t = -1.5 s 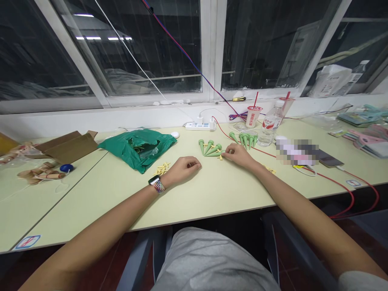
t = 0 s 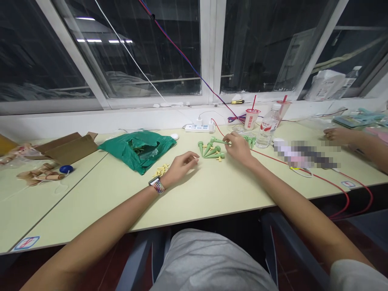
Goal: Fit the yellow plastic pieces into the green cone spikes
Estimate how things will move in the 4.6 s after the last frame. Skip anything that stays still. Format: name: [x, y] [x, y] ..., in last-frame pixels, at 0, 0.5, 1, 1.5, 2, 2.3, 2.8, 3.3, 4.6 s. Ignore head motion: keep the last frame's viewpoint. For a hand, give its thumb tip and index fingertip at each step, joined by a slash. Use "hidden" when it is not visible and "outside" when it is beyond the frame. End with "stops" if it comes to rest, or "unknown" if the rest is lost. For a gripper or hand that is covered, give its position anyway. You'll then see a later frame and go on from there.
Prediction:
green cone spike: [219, 141] [167, 142] [165, 147] [173, 149] [185, 153] [187, 154] [189, 157] [190, 157] [195, 159]
yellow plastic piece: hidden hidden hidden hidden [197, 170] [199, 170] [204, 173] [201, 167] [197, 154]
left hand: [199, 160]/[200, 159] [164, 136]/[166, 136] [162, 137]/[165, 137] [172, 141]/[173, 139] [183, 147]/[185, 143] [185, 149]/[185, 145] [187, 152]/[188, 147] [189, 153]/[189, 148] [194, 158]/[193, 149]
right hand: [228, 144]/[223, 142] [181, 163]/[181, 157] [177, 179]/[169, 182] [195, 171]/[193, 173] [199, 170]/[198, 170] [200, 170]/[199, 171] [208, 174]/[201, 174] [203, 169]/[200, 168] [198, 156]/[198, 158]

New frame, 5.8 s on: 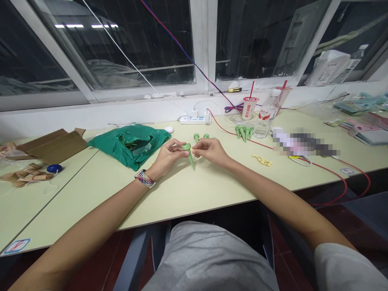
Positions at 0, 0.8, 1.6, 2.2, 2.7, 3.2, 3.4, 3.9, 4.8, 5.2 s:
thin yellow plastic piece: hidden hidden hidden [192, 144] [191, 148] [193, 150] [193, 150] [193, 151] stops
left hand: [190, 155]/[184, 148] [192, 154]/[184, 147] [187, 147]/[185, 141] [189, 150]/[185, 143] [190, 152]/[186, 145] stops
right hand: [190, 153]/[194, 152] [190, 153]/[195, 151] [258, 158]/[253, 156] [197, 145]/[197, 144] [195, 150]/[195, 149] [191, 148]/[197, 158] [191, 149]/[194, 153] [192, 152]/[196, 154] [190, 153]/[196, 156] [191, 147]/[196, 158]

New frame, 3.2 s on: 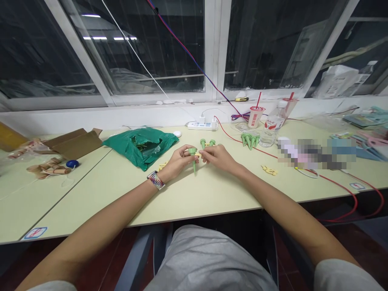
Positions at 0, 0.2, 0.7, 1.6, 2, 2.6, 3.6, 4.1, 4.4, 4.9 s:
green cone spike: [194, 158] [194, 157] [194, 159] [193, 160] [192, 159] [193, 160] [193, 160] [192, 162] [205, 168] [213, 163]
yellow plastic piece: [197, 155] [197, 154] [197, 156] [196, 156] [196, 156] hidden hidden hidden [205, 174] [214, 167]
thin yellow plastic piece: [200, 154] [200, 153] [200, 155] [197, 156] [197, 156] hidden hidden [200, 155] [204, 176] [213, 169]
left hand: [198, 157]/[196, 150] [198, 156]/[196, 149] [199, 157]/[196, 151] [198, 157]/[197, 153] [199, 157]/[197, 152] [199, 157]/[197, 156] [200, 158]/[199, 153] [202, 160]/[204, 152] [206, 172]/[209, 156] [200, 161]/[201, 158]
right hand: [199, 152]/[204, 162] [199, 152]/[201, 157] [199, 156]/[203, 158] [197, 157]/[203, 160] [198, 151]/[202, 162] [198, 154]/[200, 160] [198, 153]/[201, 161] [200, 154]/[201, 157] [211, 170]/[204, 166] [224, 168]/[220, 163]

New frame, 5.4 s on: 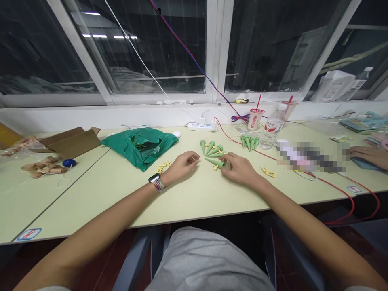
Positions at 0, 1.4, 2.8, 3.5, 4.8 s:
green cone spike: [244, 141] [244, 141] [187, 147] [159, 144] [189, 149]
left hand: [199, 162]/[200, 160] [199, 162]/[201, 160] [186, 141]/[185, 143] [155, 134]/[161, 135] [187, 147]/[184, 143]
right hand: [224, 167]/[221, 162] [222, 161]/[224, 159] [189, 154]/[188, 148] [170, 180]/[167, 184] [192, 143]/[193, 143]

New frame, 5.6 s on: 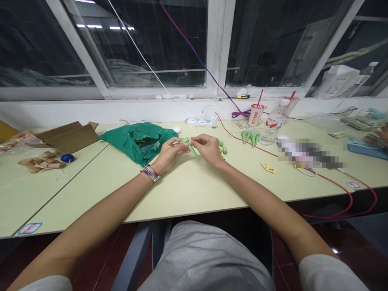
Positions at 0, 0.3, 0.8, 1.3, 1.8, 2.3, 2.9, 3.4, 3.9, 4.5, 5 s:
thin yellow plastic piece: hidden hidden hidden hidden [267, 166] [269, 167] [194, 143] [197, 146] stops
left hand: [188, 145]/[183, 143] [189, 144]/[184, 142] [188, 140]/[182, 136] [188, 142]/[182, 137] [189, 143]/[183, 138] [191, 144]/[185, 140] [190, 145]/[186, 140] [195, 147]/[189, 142] stops
right hand: [190, 141]/[190, 141] [192, 140]/[190, 141] [196, 143]/[196, 135] [269, 166]/[270, 164] [271, 169]/[270, 169] [271, 168]/[271, 169] [197, 144]/[193, 142] [200, 146]/[198, 144] [204, 147]/[199, 146] [199, 149]/[197, 146] [196, 150]/[198, 148]

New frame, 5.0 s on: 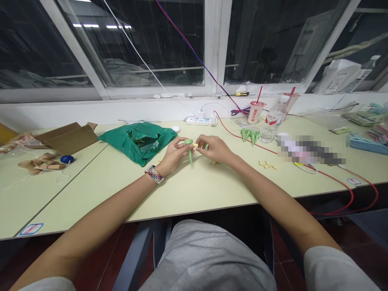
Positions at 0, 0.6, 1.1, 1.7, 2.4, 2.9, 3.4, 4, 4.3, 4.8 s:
right hand: [195, 149]/[197, 147] [195, 148]/[200, 151] [195, 147]/[199, 150] [195, 144]/[198, 153] [195, 145]/[200, 152] [195, 144]/[199, 150] [195, 145]/[199, 149] [195, 142]/[198, 146] [196, 142]/[199, 145] [206, 132]/[207, 136]

